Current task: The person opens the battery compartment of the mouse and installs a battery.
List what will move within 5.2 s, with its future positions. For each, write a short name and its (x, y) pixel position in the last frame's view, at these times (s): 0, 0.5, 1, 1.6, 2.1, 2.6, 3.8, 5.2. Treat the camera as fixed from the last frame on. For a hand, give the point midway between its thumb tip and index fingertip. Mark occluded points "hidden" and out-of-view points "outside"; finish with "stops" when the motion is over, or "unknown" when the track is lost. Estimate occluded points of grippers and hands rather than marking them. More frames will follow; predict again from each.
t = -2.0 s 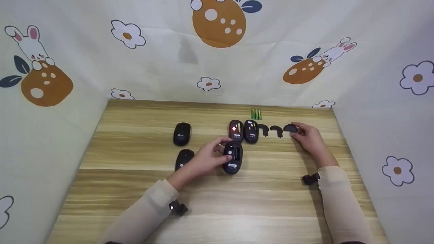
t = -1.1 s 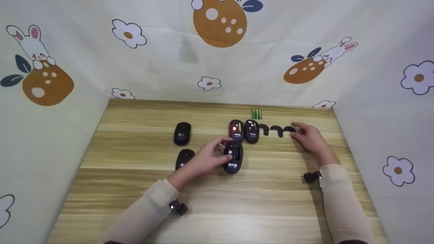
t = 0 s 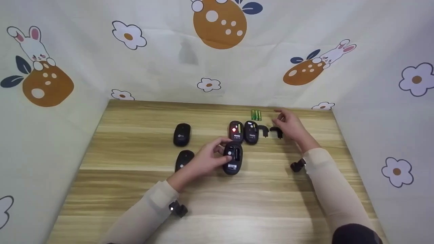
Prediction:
green AA battery: (260, 115) (260, 115) (260, 115) (260, 115) (265, 113) (269, 110) (258, 121) (241, 142)
right hand: (271, 117) (258, 115) (255, 116) (256, 117) (262, 116) (265, 113) (254, 124) (238, 144)

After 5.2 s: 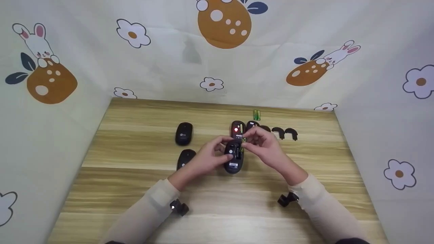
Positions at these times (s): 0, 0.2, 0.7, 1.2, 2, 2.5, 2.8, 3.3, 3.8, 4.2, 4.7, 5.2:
black wireless mouse with white underside label: (234, 157) (234, 157) (234, 157) (234, 156) (234, 154) (235, 154) (235, 154) (233, 151) (231, 147) (229, 142) (225, 135) (223, 131)
green AA battery: (243, 142) (242, 146) (240, 149) (239, 150) (239, 149) (240, 150) (240, 149) (237, 147) (235, 142) (233, 137) (228, 130) (226, 126)
left hand: (231, 150) (231, 150) (232, 150) (231, 149) (232, 149) (233, 150) (232, 148) (229, 144) (227, 143) (224, 145) (219, 137) (218, 134)
right hand: (240, 144) (238, 146) (236, 149) (236, 150) (235, 146) (236, 146) (236, 145) (233, 151) (231, 149) (230, 144) (224, 137) (223, 133)

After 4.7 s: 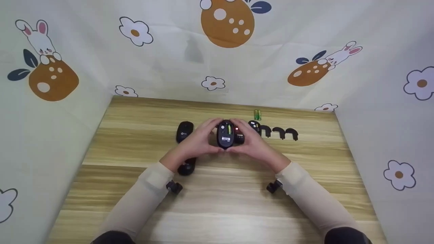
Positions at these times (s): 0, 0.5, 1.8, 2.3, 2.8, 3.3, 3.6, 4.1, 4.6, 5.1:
left hand: (220, 136) (219, 133) (219, 135) (219, 135) (219, 134) (216, 132) (213, 134) (202, 140) (187, 134) (180, 134)
right hand: (225, 136) (224, 132) (220, 134) (220, 135) (221, 134) (222, 134) (220, 136) (213, 147) (195, 142) (184, 134)

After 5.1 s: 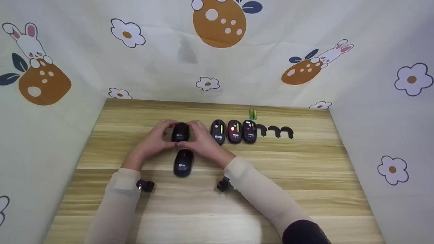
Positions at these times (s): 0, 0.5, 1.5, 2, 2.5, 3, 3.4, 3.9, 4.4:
black wireless mouse with logo: (180, 133) (181, 133) (184, 132) (195, 132) (209, 138) (221, 143) (225, 144) (227, 144) (228, 145)
left hand: (175, 135) (175, 134) (180, 133) (191, 135) (205, 140) (217, 147) (221, 148) stops
right hand: (179, 135) (180, 134) (183, 133) (194, 134) (208, 140) (221, 146) (225, 151) (227, 149) (228, 147)

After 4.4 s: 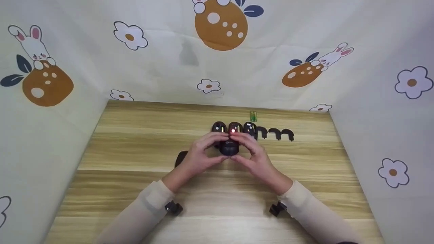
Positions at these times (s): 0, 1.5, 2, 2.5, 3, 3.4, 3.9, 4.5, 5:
black wireless mouse with logo: (229, 146) (228, 153) (229, 156) (228, 157) (228, 157) (229, 159) stops
black battery cover: hidden (230, 145) (229, 148) (229, 148) (230, 144) (234, 142) (246, 136) (269, 131) (281, 130)
right hand: (229, 149) (228, 150) (227, 151) (227, 152) (228, 149) (232, 144) (244, 137) (267, 133) (280, 133)

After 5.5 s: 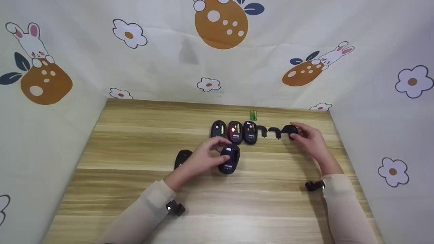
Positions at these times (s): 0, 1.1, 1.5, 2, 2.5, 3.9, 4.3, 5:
black battery cover: (290, 129) (301, 131) stops
right hand: (289, 131) (299, 134) (298, 134) (299, 133) (292, 128) (253, 115) stops

